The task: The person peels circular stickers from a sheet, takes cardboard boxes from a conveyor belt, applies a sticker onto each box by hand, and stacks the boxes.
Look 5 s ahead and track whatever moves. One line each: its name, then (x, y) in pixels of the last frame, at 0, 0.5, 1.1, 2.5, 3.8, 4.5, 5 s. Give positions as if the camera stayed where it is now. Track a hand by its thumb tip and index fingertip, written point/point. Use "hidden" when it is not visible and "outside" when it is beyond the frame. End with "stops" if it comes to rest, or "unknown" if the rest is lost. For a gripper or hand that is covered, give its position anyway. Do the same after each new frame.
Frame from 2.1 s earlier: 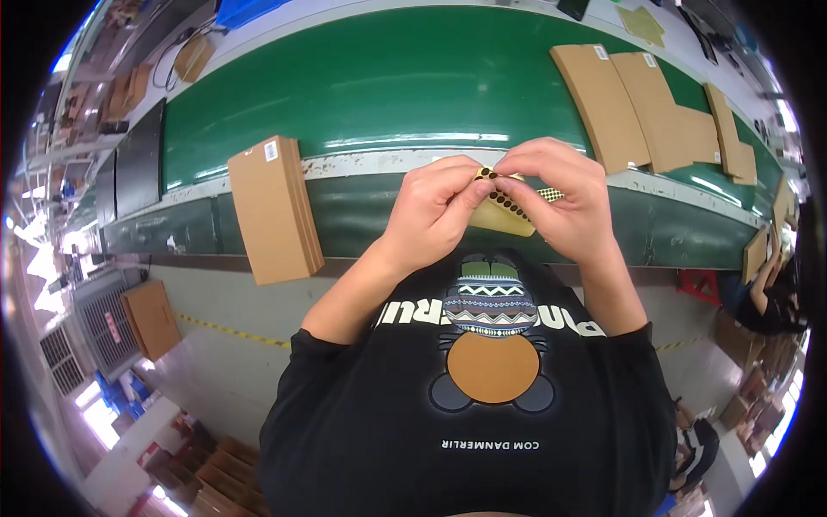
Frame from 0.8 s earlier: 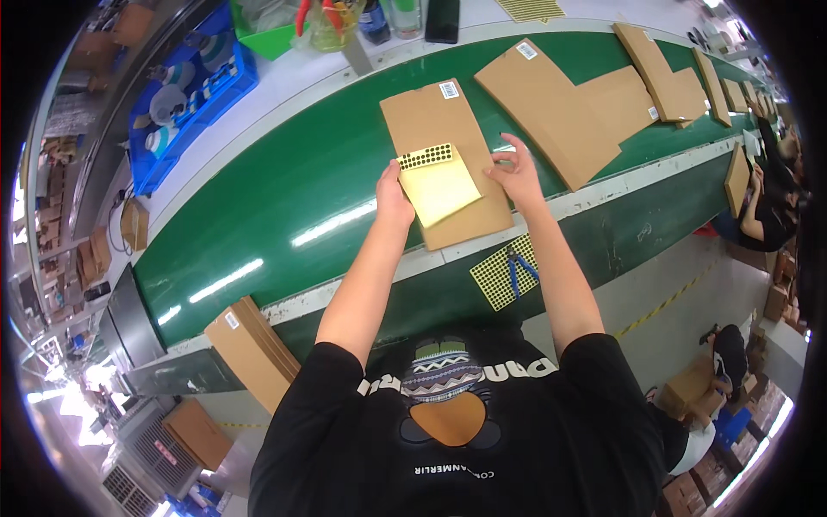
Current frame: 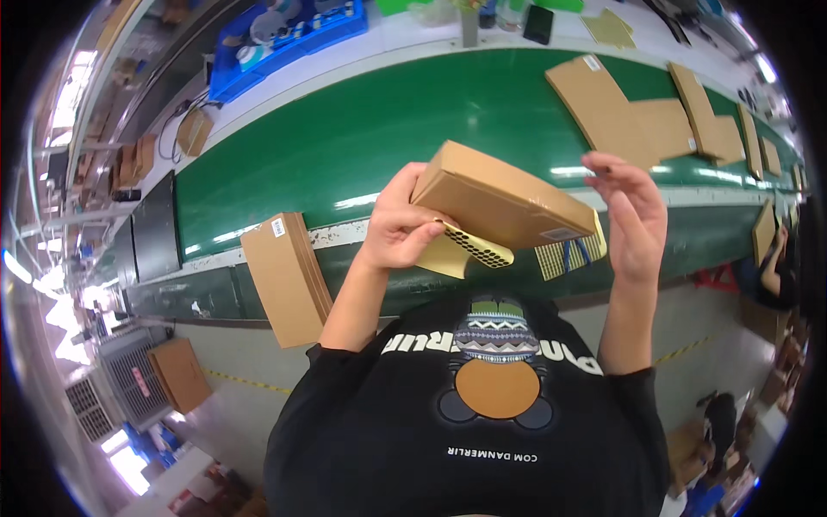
yellow sheet of black dot stickers: (459, 249) (478, 274) (481, 272) (297, 370) (329, 324) (451, 277) (483, 171)
flat brown cardboard box: (501, 200) (510, 242) (490, 236) (300, 268) (276, 283) stops
left hand: (446, 227)/(452, 221) (461, 259)/(468, 250) (465, 265)/(463, 255) (265, 383)/(269, 370) (313, 315)/(315, 307) (438, 259)/(438, 253) (459, 145)/(467, 152)
right hand: (616, 196)/(608, 170) (551, 237)/(549, 244) (542, 244)/(544, 243) (296, 232)/(297, 218) (312, 313)/(303, 306) (442, 246)/(439, 243) (560, 118)/(567, 101)

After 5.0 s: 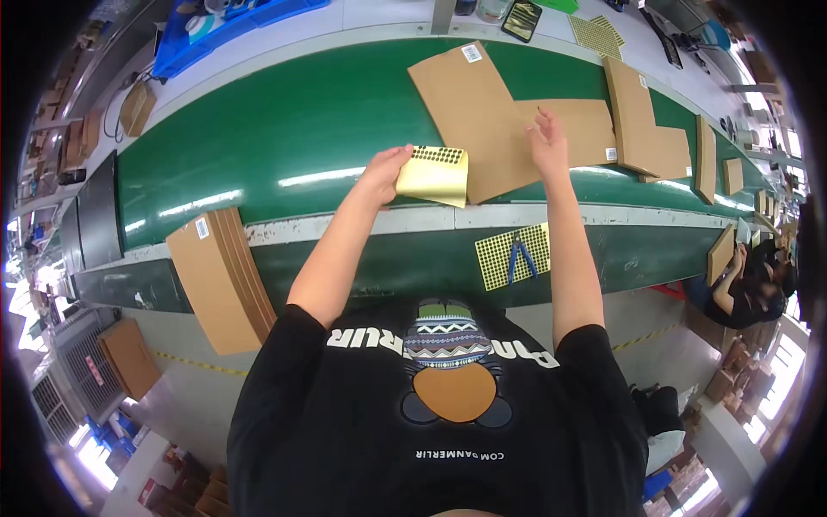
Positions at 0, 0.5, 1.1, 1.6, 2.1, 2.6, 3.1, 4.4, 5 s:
yellow sheet of black dot stickers: (434, 176) (453, 168) (412, 303) (410, 346) (403, 353) (408, 353) (404, 351) (253, 458) (269, 366)
flat brown cardboard box: (476, 120) (460, 109) (412, 255) (421, 324) (429, 322) (431, 318) (440, 314) (210, 285) (209, 288)
left hand: (410, 145)/(419, 153) (413, 135)/(421, 137) (365, 289)/(367, 284) (383, 331)/(384, 325) (395, 335)/(399, 328) (404, 335)/(408, 328) (406, 334)/(408, 324) (217, 464)/(227, 462) (239, 379)/(239, 375)
right hand: (529, 127)/(540, 109) (504, 159)/(527, 127) (554, 248)/(557, 206) (474, 325)/(462, 322) (479, 324)/(476, 322) (482, 321)/(497, 316) (476, 300)/(475, 287) (208, 242)/(215, 232) (209, 267)/(218, 250)

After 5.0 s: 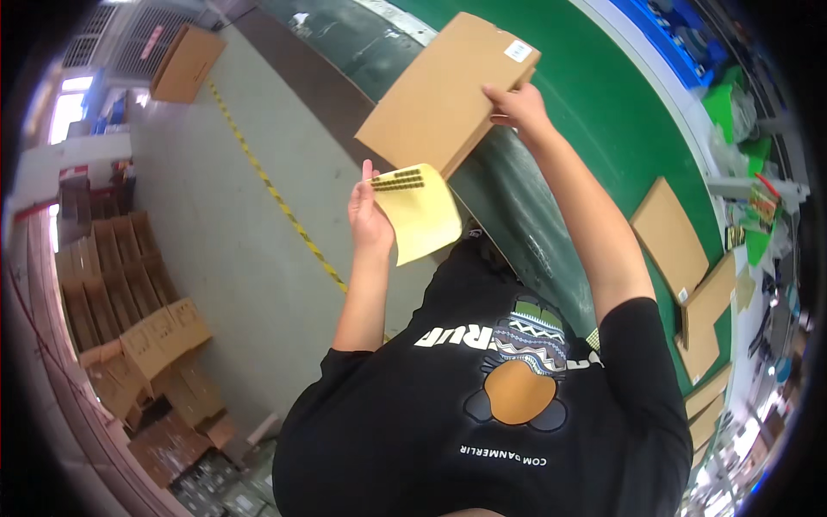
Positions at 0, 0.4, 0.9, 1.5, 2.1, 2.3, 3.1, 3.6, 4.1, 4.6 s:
yellow sheet of black dot stickers: (416, 211) (449, 187) (612, 300) (644, 314) (607, 207) (604, 199) (653, 274) (650, 314) (644, 325) (643, 322)
flat brown cardboard box: (669, 238) (669, 238) (669, 238) (669, 238) (653, 208) (649, 202) (686, 271) (679, 298) (675, 300) (670, 297)
left hand: (364, 183)/(373, 181) (406, 178)/(415, 178) (620, 271)/(615, 272) (656, 293)/(652, 292) (619, 170)/(618, 173) (612, 168)/(611, 173) (666, 255)/(670, 252) (654, 294)/(665, 290) (649, 306)/(660, 296) (646, 302)/(658, 295)
right hand: (484, 87)/(493, 87) (538, 148)/(541, 141) (631, 298)/(641, 285) (662, 315)/(669, 314) (679, 229)/(697, 235) (675, 233)/(692, 245) (687, 304)/(730, 292) (705, 329)/(702, 324) (702, 327)/(694, 331) (688, 323)/(692, 316)

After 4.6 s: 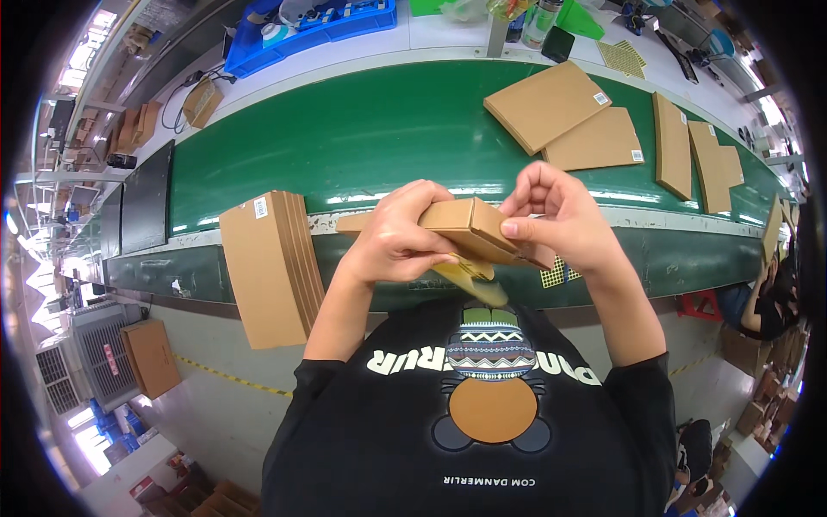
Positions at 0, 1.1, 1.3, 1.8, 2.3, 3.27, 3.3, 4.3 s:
yellow sheet of black dot stickers: (470, 278) (429, 287) (399, 295) (276, 411) (307, 354) (291, 328) (289, 326) (432, 175)
flat brown cardboard box: (468, 229) (427, 227) (398, 236) (254, 257) (252, 276) stops
flat brown cardboard box: (547, 105) (547, 105) (547, 105) (547, 105) (547, 105) (547, 105) (547, 105) (467, 85)
left hand: (453, 262)/(452, 245) (404, 262)/(401, 251) (376, 272)/(372, 261) (222, 409)/(236, 414) (274, 370)/(271, 361) (266, 329)/(273, 325) (267, 319)/(274, 317) (402, 138)/(410, 139)
right hand: (507, 222)/(508, 208) (459, 245)/(462, 215) (450, 260)/(439, 210) (280, 147)/(283, 128) (253, 200)/(258, 188) (280, 284)/(272, 271) (290, 299)/(279, 285) (537, 92)/(539, 82)

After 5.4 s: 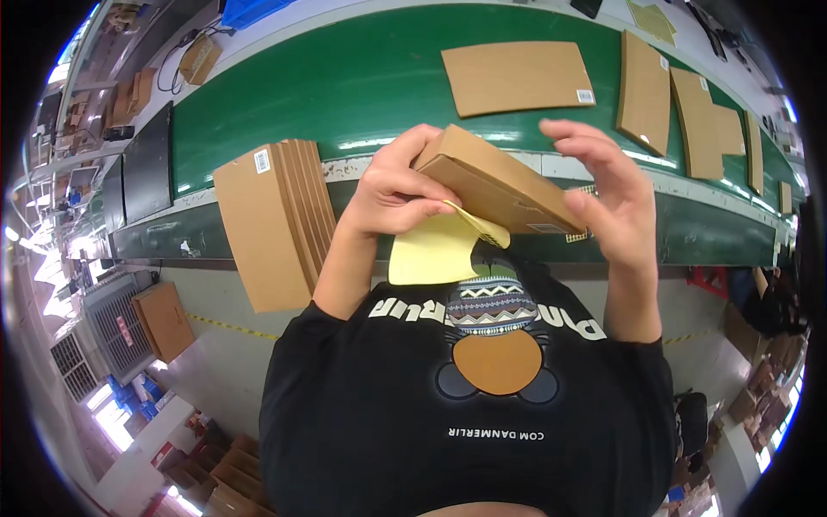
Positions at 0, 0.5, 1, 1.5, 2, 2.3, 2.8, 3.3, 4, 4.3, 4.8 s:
yellow sheet of black dot stickers: (439, 246) (436, 272) (439, 268) (335, 288) (324, 346) (335, 346) (390, 253) (407, 233) (402, 236) (396, 239) (396, 232)
flat brown cardboard box: (498, 185) (498, 224) (494, 209) (397, 146) (256, 239) stops
left hand: (450, 215)/(453, 198) (462, 245)/(464, 229) (464, 237)/(463, 223) (287, 297)/(295, 291) (276, 357)/(281, 355) (281, 354)/(292, 354) (333, 235)/(342, 242) (346, 206)/(357, 214) (342, 207)/(353, 213) stops
right hand: (565, 187)/(561, 149) (528, 209)/(527, 213) (536, 199)/(528, 172) (505, 113)/(503, 60) (251, 151)/(254, 140) (255, 117)/(260, 99) outside outside outside outside unknown

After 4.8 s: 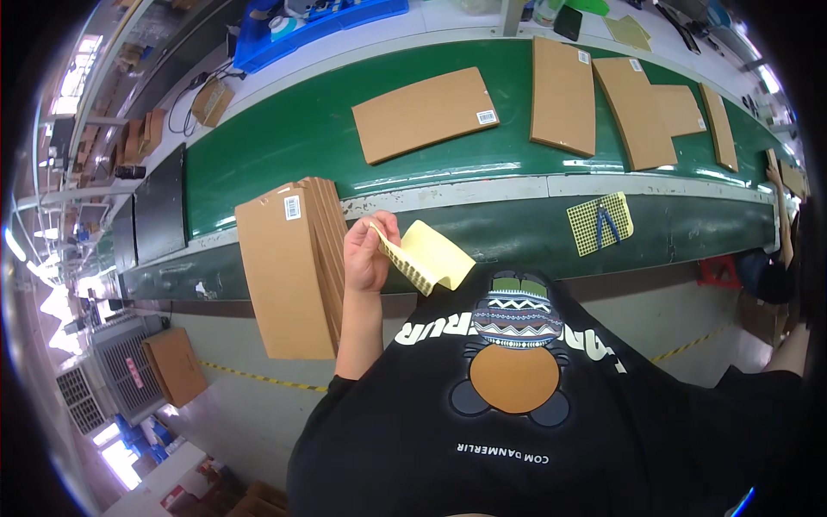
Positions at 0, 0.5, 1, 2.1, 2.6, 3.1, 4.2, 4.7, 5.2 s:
yellow sheet of black dot stickers: (428, 257) (421, 262) (452, 216) (476, 209) (453, 191) (363, 143) (467, 242) (463, 263) (475, 263)
flat brown cardboard box: (425, 115) (425, 115) (425, 115) (425, 115) (425, 115) (366, 118) (413, 196) (435, 220) (473, 212)
left hand: (372, 230)/(382, 238) (369, 226)/(379, 232) (396, 183)/(404, 181) (468, 184)/(464, 178) (440, 163)/(439, 158) (344, 140)/(323, 145) (447, 228)/(441, 218) (445, 241)/(443, 229) (451, 236)/(448, 221)
right hand: outside (671, 6)/outside (686, 38)/(637, 17) (505, 172)/(502, 159) (477, 146)/(473, 139) (431, 119)/(439, 100) (518, 205)/(503, 122) (516, 212)/(493, 149) (521, 206)/(497, 135)

